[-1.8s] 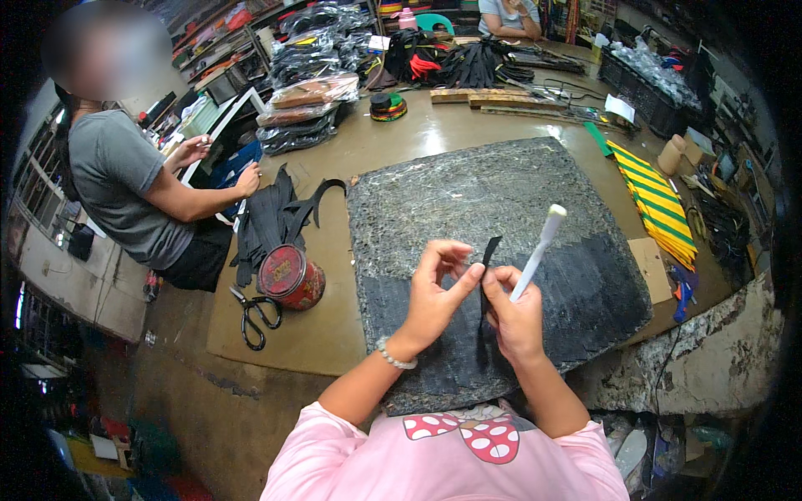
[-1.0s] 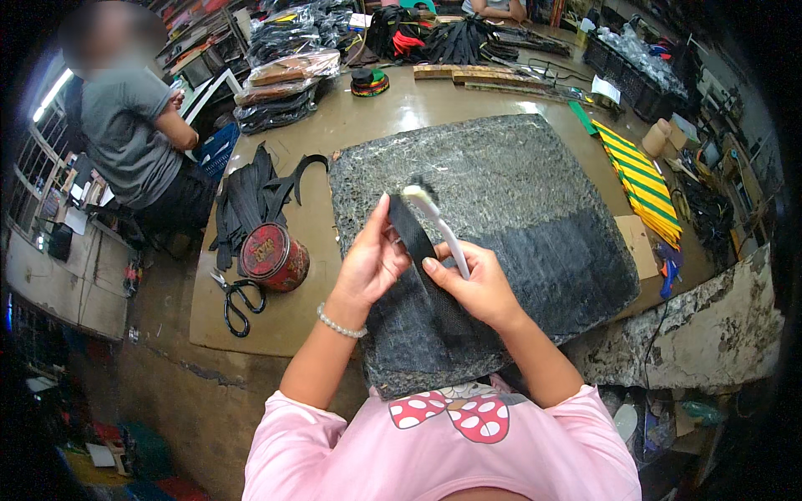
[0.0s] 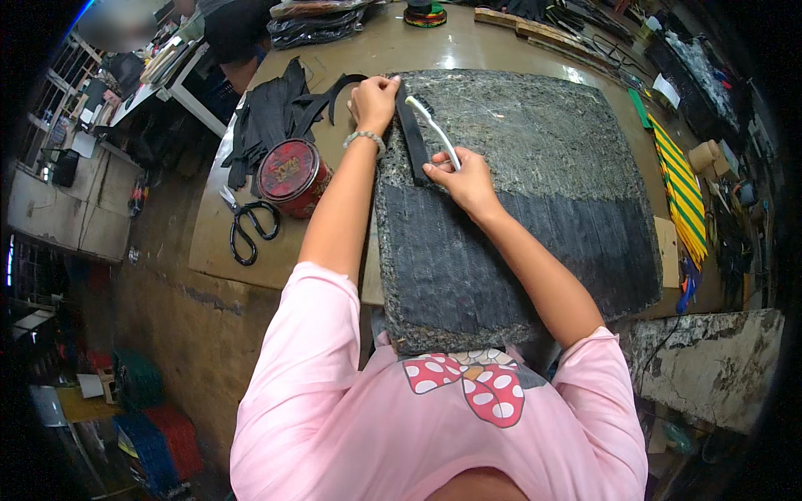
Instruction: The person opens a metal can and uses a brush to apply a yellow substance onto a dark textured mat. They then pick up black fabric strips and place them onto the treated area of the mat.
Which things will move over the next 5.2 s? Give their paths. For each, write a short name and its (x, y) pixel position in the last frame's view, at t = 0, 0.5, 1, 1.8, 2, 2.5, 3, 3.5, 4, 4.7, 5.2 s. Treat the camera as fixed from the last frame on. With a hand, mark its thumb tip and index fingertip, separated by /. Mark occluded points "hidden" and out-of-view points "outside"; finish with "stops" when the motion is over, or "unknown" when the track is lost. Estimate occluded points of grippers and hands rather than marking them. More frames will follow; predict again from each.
white toothbrush: (436, 129) (427, 132) (427, 131) (516, 118) (564, 159) (573, 60) (493, 100) (450, 132) (457, 131) (499, 39) (462, 111)
black fabric strip: (337, 88) (337, 88) (337, 88) (337, 88) (337, 88) (378, 44) (447, 101) (429, 134) (434, 129) (493, 134) (431, 119)
left hand: (398, 79)/(390, 87) (402, 92)/(393, 97) (399, 96)/(388, 94) (378, 66)/(368, 62) (349, 94)/(323, 88) (371, 6)/(359, 4) (427, 53)/(418, 58) (416, 95)/(406, 93) (417, 81)/(407, 80) (448, 59)/(453, 68) (418, 73)/(407, 76)
right hand: (425, 170)/(437, 166) (417, 176)/(437, 167) (415, 180)/(439, 166) (507, 137)/(501, 162) (552, 165)/(540, 191) (523, 74)/(522, 69) (460, 134)/(468, 128) (437, 169)/(447, 162) (446, 165)/(456, 157) (464, 63)/(477, 58) (440, 146)/(450, 138)

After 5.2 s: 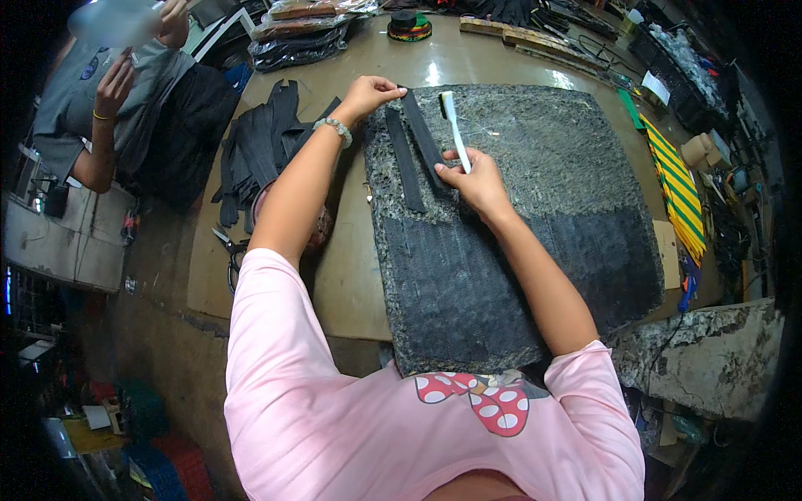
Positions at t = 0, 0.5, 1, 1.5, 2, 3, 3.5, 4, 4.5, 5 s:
white toothbrush: (456, 132) (436, 150) (432, 153) (487, 125) (489, 118) (472, 137) (454, 146) (451, 148) (519, 79) (538, 102)
black fabric strip: (424, 140) (421, 158) stops
black fabric strip: (313, 125) (313, 125) (318, 119) (323, 113) (325, 116) (442, 144) (435, 155) (435, 154) (442, 159) (442, 159)
black fabric strip: hidden hidden hidden hidden hidden (301, 126) (301, 126) (311, 126) (353, 46) (490, 79)
left hand: (408, 92)/(396, 95) (406, 110)/(395, 108) (377, 84)/(377, 80) (334, 117)/(325, 110) (329, 119)/(324, 111) (425, 94)/(414, 95) (417, 100)/(404, 89) (313, 122)/(326, 106) (339, 20)/(339, 17) (417, 9)/(414, 11)
right hand: (436, 170)/(445, 160) (429, 189)/(442, 179) (426, 183)/(442, 183) (473, 147)/(476, 161) (470, 150)/(472, 153) (452, 171)/(457, 170) (443, 180)/(451, 172) (441, 175)/(454, 172) (486, 96)/(484, 95) (510, 126)/(496, 138)

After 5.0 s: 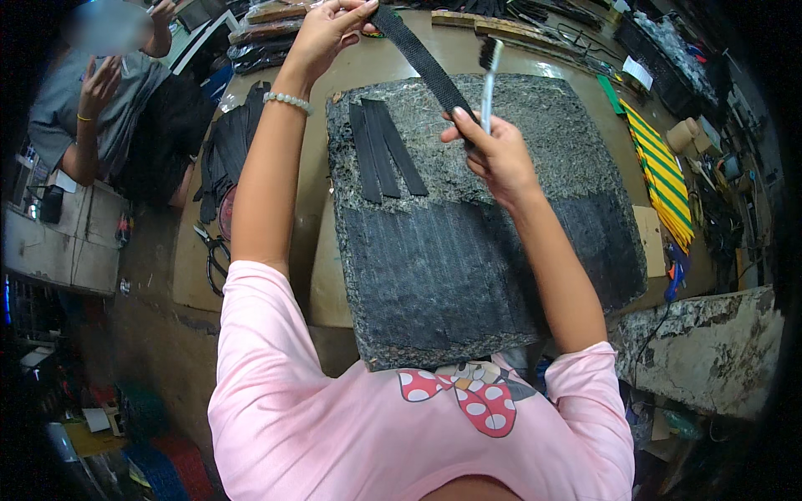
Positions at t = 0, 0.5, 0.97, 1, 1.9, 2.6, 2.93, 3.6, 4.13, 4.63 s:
white toothbrush: (489, 85) (532, 103) (462, 142) (460, 142) (442, 150) (437, 154) (435, 154) stops
black fabric strip: (425, 65) (430, 77) (420, 139) (420, 139) (414, 144) stops
left hand: (368, 6)/(367, 9) (353, 30)/(363, 32) (398, 92)/(396, 83) (398, 93)/(395, 84) (387, 104)/(386, 98) (388, 102)/(385, 93) (388, 99)/(384, 94) (366, 122)/(350, 101) (380, 176)/(361, 140) (378, 177)/(356, 149)
right hand: (458, 111)/(448, 124) (504, 120)/(489, 112) (444, 175)/(448, 165) (442, 176)/(446, 165) (430, 183)/(437, 174) (427, 188)/(434, 179) unknown

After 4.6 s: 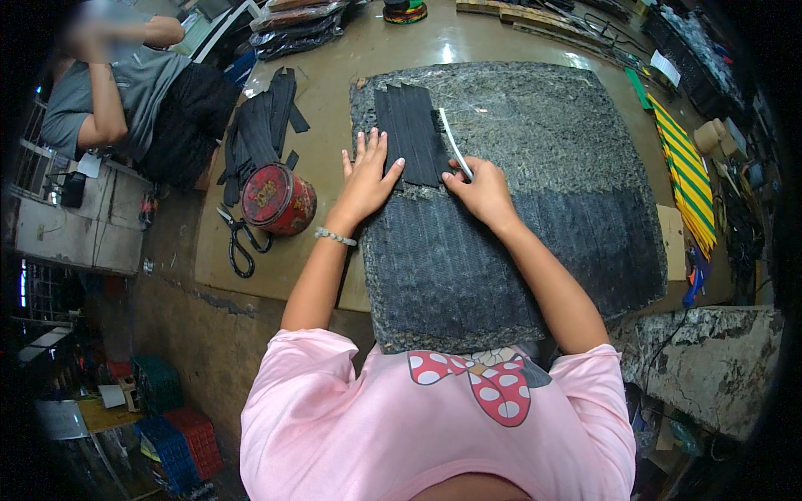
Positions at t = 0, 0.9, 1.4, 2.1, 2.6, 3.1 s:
white toothbrush: (454, 143) (520, 132) (516, 134) (507, 100) (494, 135) (477, 134)
black fabric strip: hidden hidden (237, 143) (463, 86) (456, 128) (448, 129)
left hand: (401, 163)/(380, 134) (247, 115)/(235, 129) (241, 120)/(236, 129) (449, 61)/(440, 43) (418, 91)/(417, 83) (422, 95)/(418, 90)
right hand: (445, 177)/(453, 166) (505, 154)/(507, 159) (505, 156)/(508, 160) (481, 118)/(474, 124) (474, 159)/(476, 154) (463, 162)/(465, 153)

